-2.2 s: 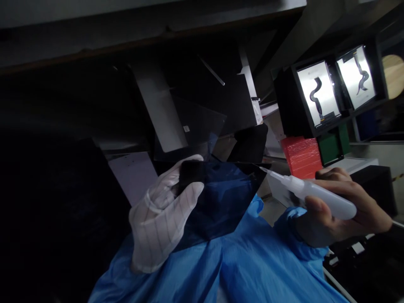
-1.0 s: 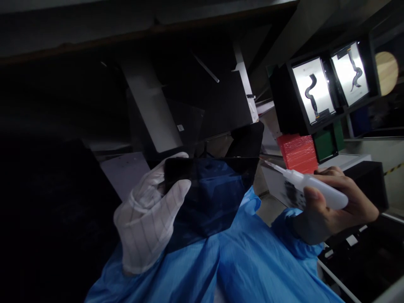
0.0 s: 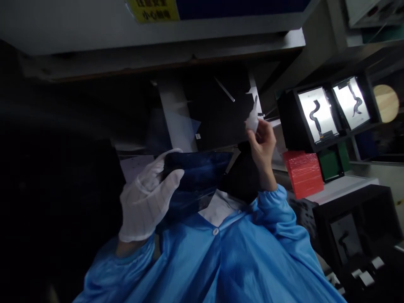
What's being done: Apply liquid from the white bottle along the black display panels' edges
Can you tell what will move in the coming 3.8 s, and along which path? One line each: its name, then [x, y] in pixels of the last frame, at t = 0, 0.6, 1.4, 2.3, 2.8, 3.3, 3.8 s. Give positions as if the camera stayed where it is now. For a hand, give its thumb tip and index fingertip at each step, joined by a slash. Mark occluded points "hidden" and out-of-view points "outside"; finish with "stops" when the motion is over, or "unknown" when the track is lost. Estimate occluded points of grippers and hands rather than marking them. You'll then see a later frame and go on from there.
white squeeze bottle: [252, 120] [239, 115] stops
black display panel: hidden [213, 188] [229, 202] [223, 206] stops
right hand: [245, 128]/[250, 121] [231, 120]/[237, 111] [245, 195]/[244, 197] [242, 201]/[243, 202] [243, 205]/[242, 205] [242, 207]/[241, 208] [241, 210]/[240, 211]

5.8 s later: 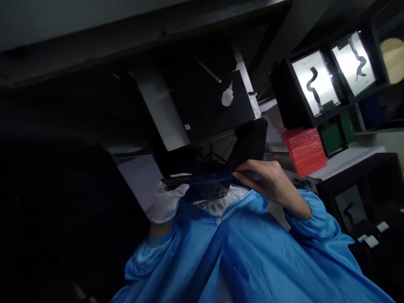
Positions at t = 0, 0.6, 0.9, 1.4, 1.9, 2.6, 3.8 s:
black display panel: [207, 185] [188, 194] [192, 196] [192, 198] [191, 197] [195, 194] [195, 194]
left hand: [185, 181]/[192, 176] [178, 198]/[188, 190] [188, 187]/[198, 181] [191, 180]/[191, 188] [190, 176]/[188, 191] [187, 176]/[195, 184] [191, 170]/[197, 181]
right hand: [234, 174]/[233, 175] [200, 184]/[201, 185] [199, 185]/[200, 187] [200, 185]/[200, 187] [202, 184]/[203, 186] [209, 182]/[210, 185] [215, 184]/[213, 186]

